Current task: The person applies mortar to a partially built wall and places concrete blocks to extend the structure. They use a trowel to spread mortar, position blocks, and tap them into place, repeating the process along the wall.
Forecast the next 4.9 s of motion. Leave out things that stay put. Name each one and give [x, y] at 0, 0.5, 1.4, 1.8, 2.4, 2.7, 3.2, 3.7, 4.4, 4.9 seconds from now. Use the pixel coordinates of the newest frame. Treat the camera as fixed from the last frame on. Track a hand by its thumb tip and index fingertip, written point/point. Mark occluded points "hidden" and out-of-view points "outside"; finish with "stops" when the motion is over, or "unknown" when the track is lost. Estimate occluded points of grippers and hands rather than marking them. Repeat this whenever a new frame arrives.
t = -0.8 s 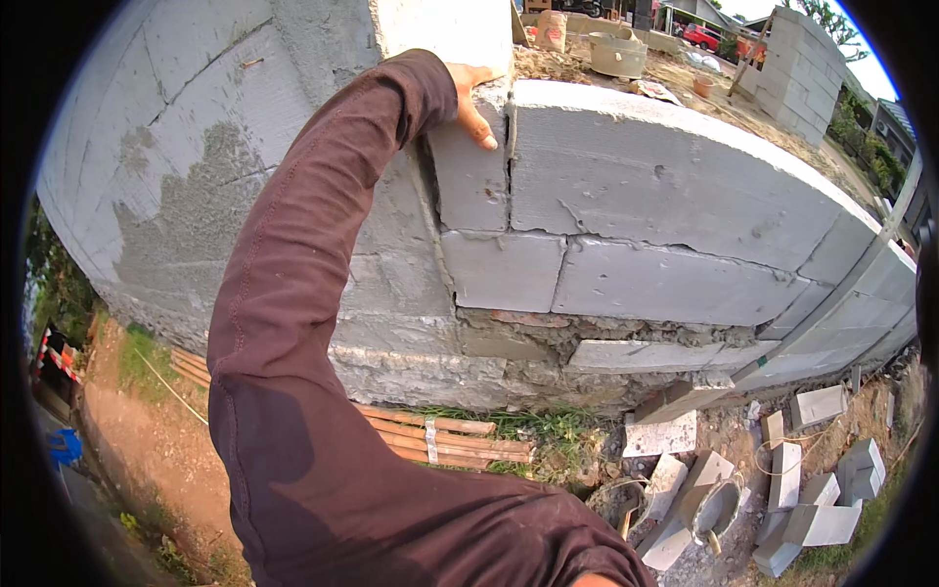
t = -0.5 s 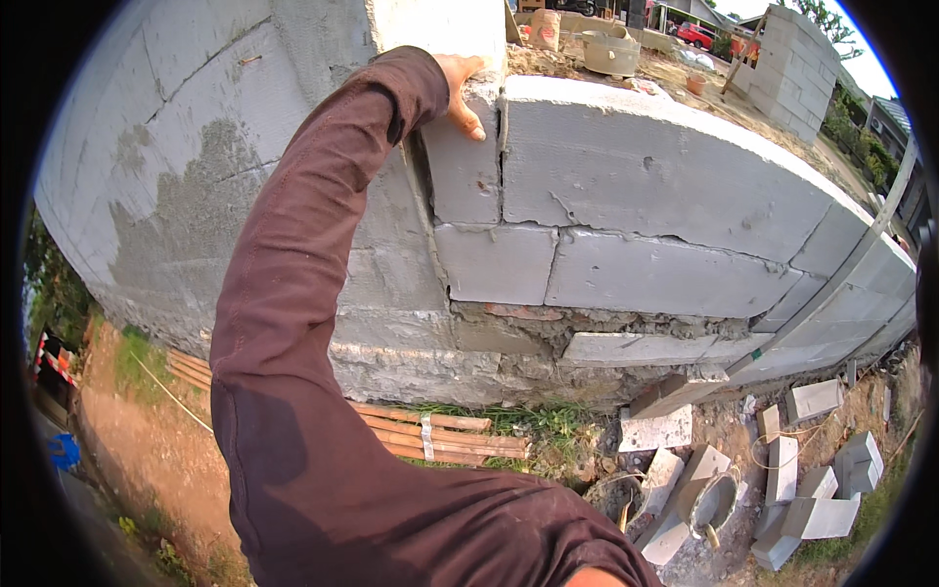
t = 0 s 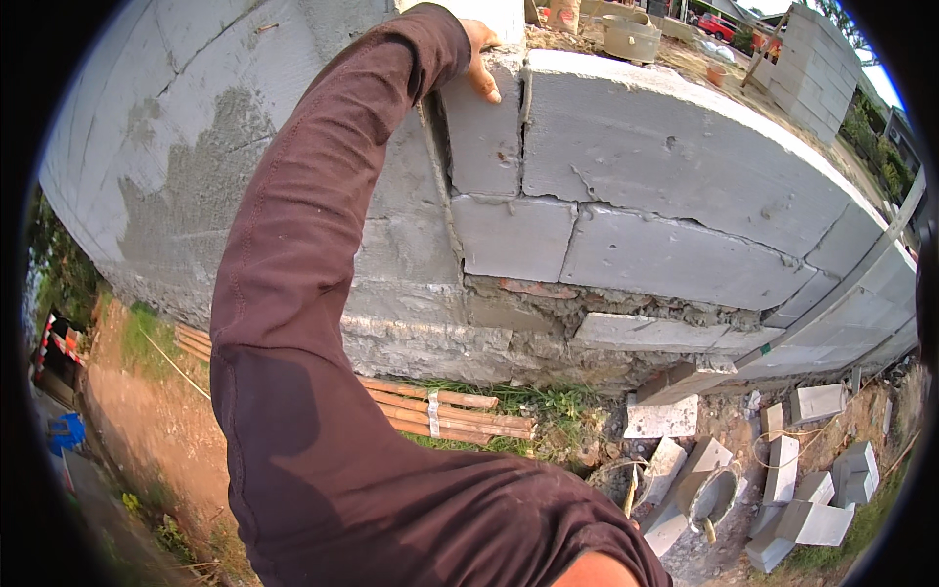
wooden-handled hand tool: [631, 495] [618, 490] [620, 522] [646, 566] [684, 558] [669, 554] [684, 555] hidden hidden hidden
left hand: [484, 97]/[497, 37] [480, 95]/[486, 43] [482, 343]/[480, 325] [500, 477]/[486, 470] [548, 535]/[536, 521] [499, 555]/[482, 544] [528, 541]/[510, 539] [561, 476]/[548, 477] [548, 442]/[535, 449] [570, 503]/[556, 504]
right hand: [612, 518]/[624, 524] [603, 512]/[612, 520] [602, 540]/[605, 552] [629, 574]/[629, 586] [672, 570]/[670, 573] [657, 560]/[657, 560] [687, 553]/[686, 558] [812, 412]/[814, 407] [885, 236]/[888, 239] [863, 258]/[859, 251]

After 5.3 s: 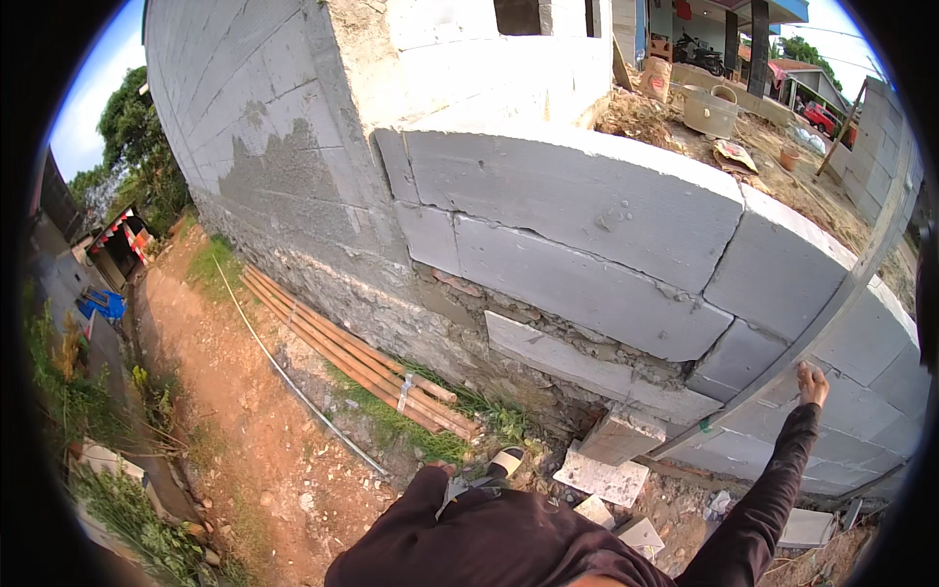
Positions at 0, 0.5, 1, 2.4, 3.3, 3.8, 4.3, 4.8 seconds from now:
thin white string line with a nail: [845, 328] [856, 337] [892, 343] [885, 303] hidden [868, 441] [848, 462] [846, 455]
left hand: [462, 467]/[451, 466] [472, 461]/[465, 459] [597, 370]/[597, 356] [838, 181]/[832, 191] [877, 259]/[874, 249] [876, 421]/[873, 430] [844, 440]/[841, 443] [852, 450]/[848, 446]
right hand: [811, 368]/[808, 374] [863, 340]/[862, 341] [899, 355]/[897, 357] [890, 317]/[886, 311] unknown

